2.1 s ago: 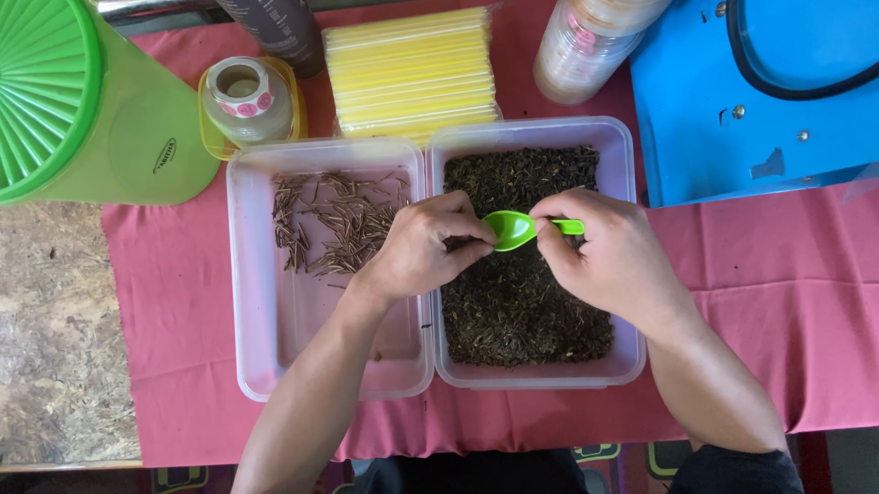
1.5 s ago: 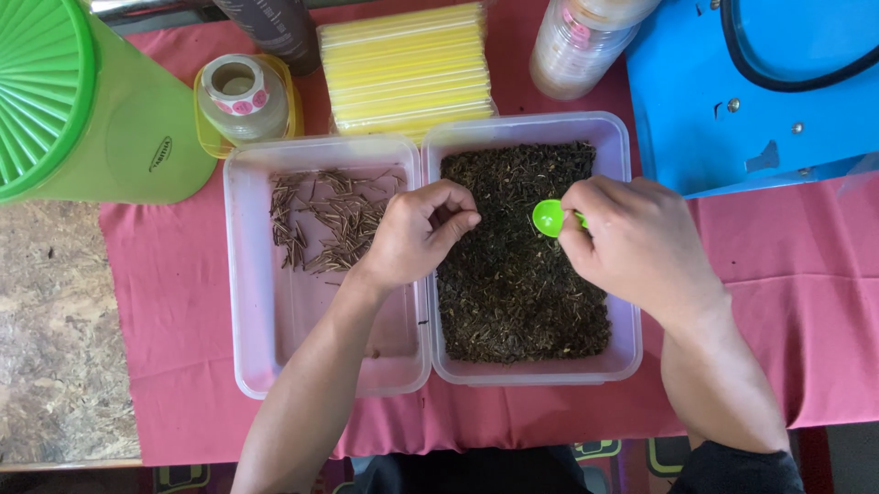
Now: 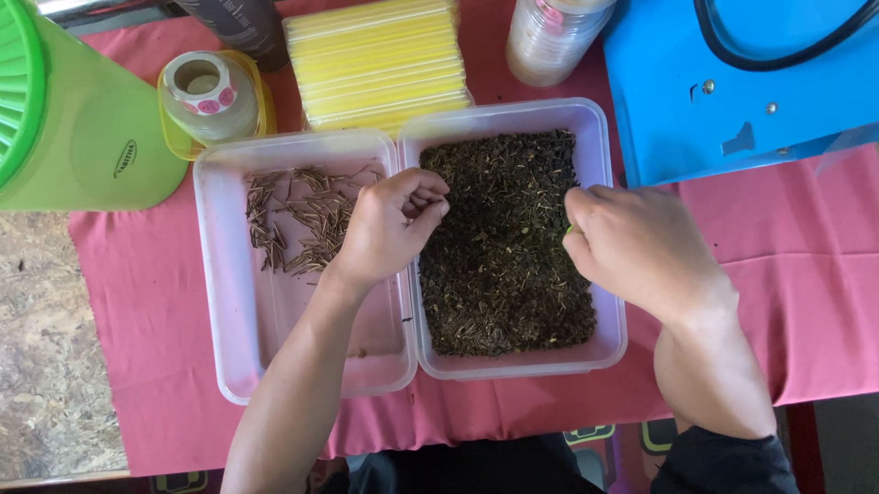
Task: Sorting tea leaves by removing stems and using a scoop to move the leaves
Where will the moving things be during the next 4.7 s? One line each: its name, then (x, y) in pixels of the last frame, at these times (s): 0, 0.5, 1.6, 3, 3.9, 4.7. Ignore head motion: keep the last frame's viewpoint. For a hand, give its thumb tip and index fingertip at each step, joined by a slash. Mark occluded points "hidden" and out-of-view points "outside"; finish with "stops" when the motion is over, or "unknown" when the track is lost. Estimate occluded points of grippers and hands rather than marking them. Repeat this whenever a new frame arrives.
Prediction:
small green plastic scoop: (570, 229) (533, 223) (503, 213) (496, 227) (487, 232) (502, 220)
left hand: (442, 206)/(446, 193) (445, 211)/(452, 197) (449, 217)/(455, 195) (447, 213)/(450, 203) (449, 214)/(454, 206) (454, 210)/(457, 212)
right hand: (590, 221)/(601, 238) (552, 202)/(553, 215) (519, 193)/(519, 199) (516, 205)/(508, 202) (505, 211)/(494, 212) (530, 201)/(516, 198)

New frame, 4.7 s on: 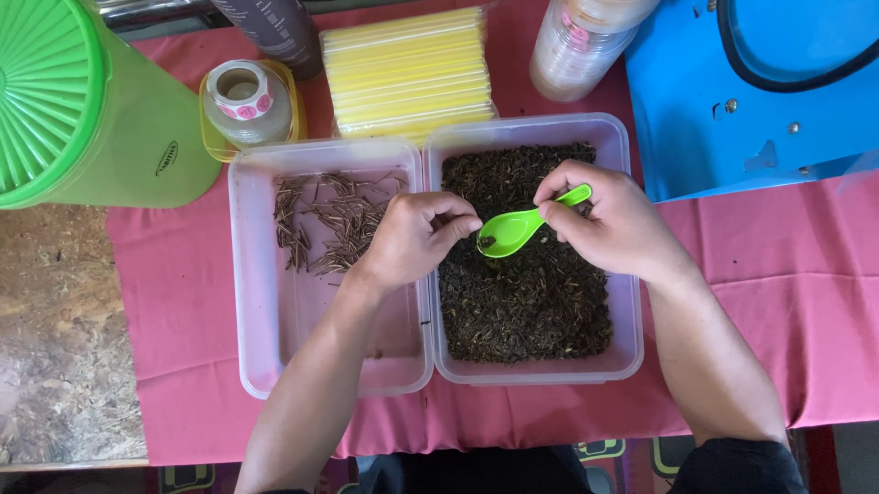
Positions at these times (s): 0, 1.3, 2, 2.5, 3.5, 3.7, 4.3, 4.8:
small green plastic scoop: (523, 226) (516, 238) (510, 226) (519, 221) (499, 235) (500, 238) (499, 231) (492, 234)
left hand: (477, 215)/(480, 218) (397, 226)/(395, 221) (466, 230)/(466, 234) (457, 216)/(462, 219) (455, 229)/(464, 213) (453, 228)/(464, 212) (452, 224)/(464, 210) (455, 221)/(467, 214)
right hand: (552, 209)/(538, 205) (542, 223)/(531, 215) (533, 211)/(522, 207) (544, 205)/(533, 197) (517, 214)/(512, 220) (515, 215)/(514, 218) (519, 210)/(511, 212) (510, 218)/(503, 222)

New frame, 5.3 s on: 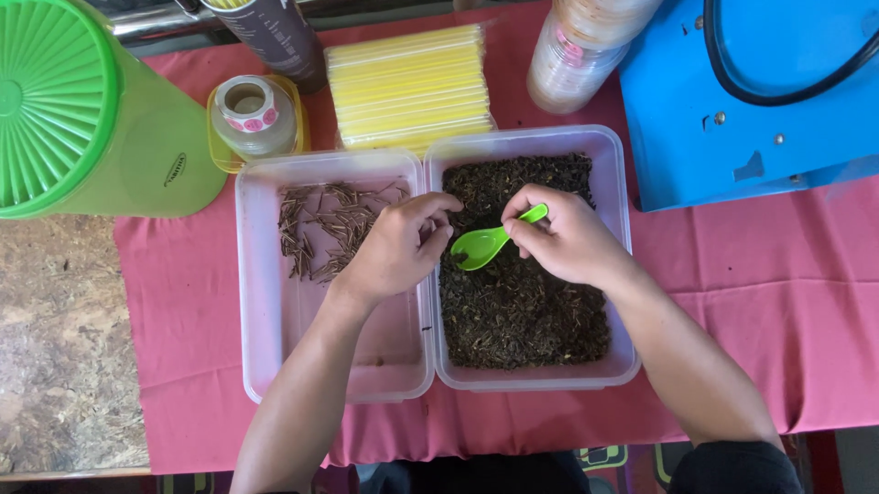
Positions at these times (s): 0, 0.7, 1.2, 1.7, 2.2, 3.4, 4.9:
small green plastic scoop: (492, 242) (499, 232) (500, 224) (538, 215) (509, 243) (522, 219) (515, 215)
left hand: (446, 231)/(462, 207) (456, 242)/(462, 221) (442, 233)/(454, 219) (418, 215)/(425, 206) (467, 246)/(466, 237) (472, 236)/(470, 243) (456, 218)/(447, 225)
right hand: (510, 228)/(504, 229) (518, 216)/(513, 216) (527, 209)/(519, 207) (557, 211)/(550, 205) (525, 241)/(515, 241) (548, 211)/(531, 210) (532, 218)/(516, 216)

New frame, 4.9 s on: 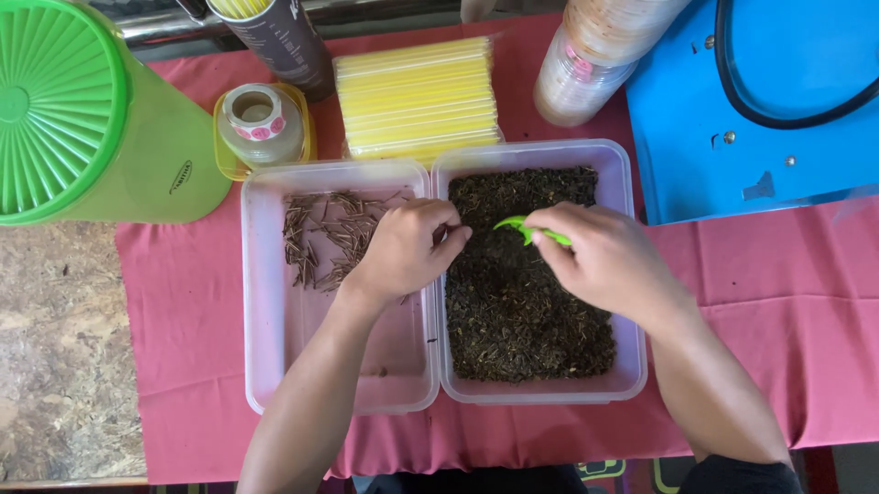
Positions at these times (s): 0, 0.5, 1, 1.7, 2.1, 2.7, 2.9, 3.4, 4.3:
small green plastic scoop: (523, 228) (547, 227) (562, 223) (531, 237) (531, 232) (565, 245) (596, 264) (585, 255) (543, 255)
left hand: (463, 229)/(454, 235) (465, 227)/(457, 229) (459, 228)/(460, 223) (458, 224)/(462, 220) (502, 251)/(482, 246) (480, 236)/(476, 243) (469, 236)/(466, 246) (476, 226)/(466, 240) (473, 221)/(468, 238)
right hand: (541, 231)/(524, 228) (537, 224)/(540, 231) (583, 213)/(574, 218) (553, 226)/(541, 232) (551, 218)/(542, 220) (580, 223)/(583, 239) (607, 250)/(613, 261) (583, 235)/(588, 254) (534, 237)/(534, 253)

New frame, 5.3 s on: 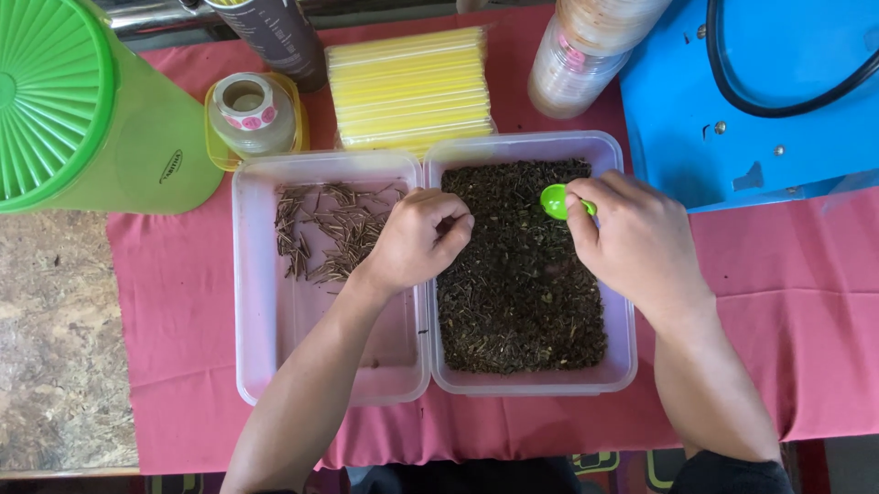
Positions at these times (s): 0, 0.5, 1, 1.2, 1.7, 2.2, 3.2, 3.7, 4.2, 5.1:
small green plastic scoop: (560, 202) (553, 220) (521, 269) (515, 273) (512, 275) (528, 236) (526, 225) (524, 225) (541, 221) (518, 243)
left hand: (470, 216)/(461, 232) (470, 219)/(463, 229) (470, 221)/(465, 231) (470, 223)/(465, 233) (473, 224)/(466, 230) (471, 221)/(464, 238) (478, 235)/(459, 257) (487, 234)/(462, 252) (482, 235)/(475, 246) (363, 242)/(358, 255)
right hand: (574, 196)/(571, 203) (568, 206)/(568, 220) (528, 242)/(542, 268) (520, 243)/(533, 269) (520, 246)/(520, 268) (551, 215)/(542, 225) (551, 203)/(538, 206) (546, 205)/(534, 207) (564, 200)/(553, 209) (535, 222)/(534, 234)

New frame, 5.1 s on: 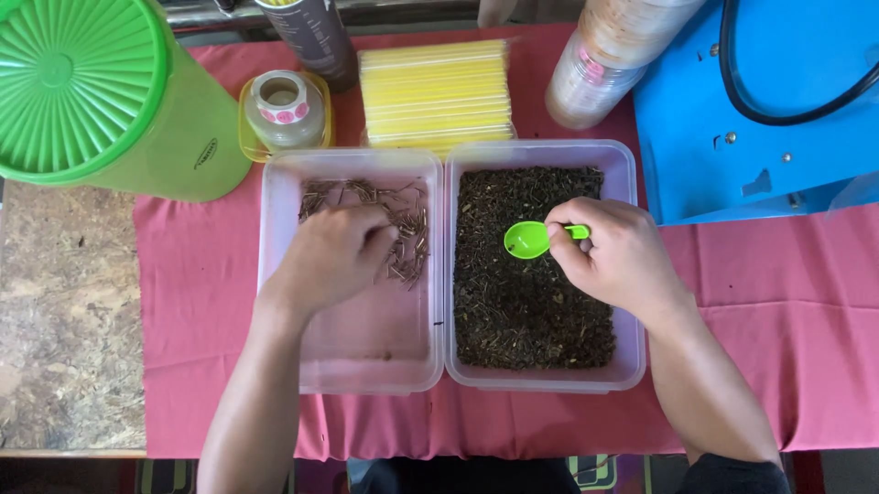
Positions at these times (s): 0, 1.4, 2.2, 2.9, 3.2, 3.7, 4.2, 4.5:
small green plastic scoop: (536, 239) (533, 202) (570, 200) (538, 223) (574, 182) (578, 172) (577, 174) (597, 214)
left hand: (386, 233)/(380, 245) (473, 181)/(473, 208) (480, 188)/(469, 214) (481, 186)/(480, 212) (483, 190)/(481, 216) stops
right hand: (552, 218)/(551, 230) (550, 218)/(532, 218) (588, 210)/(575, 197) (553, 230)/(540, 227) (592, 200)/(580, 181) (593, 201)/(581, 178) (593, 200)/(584, 178) (629, 231)/(614, 223)

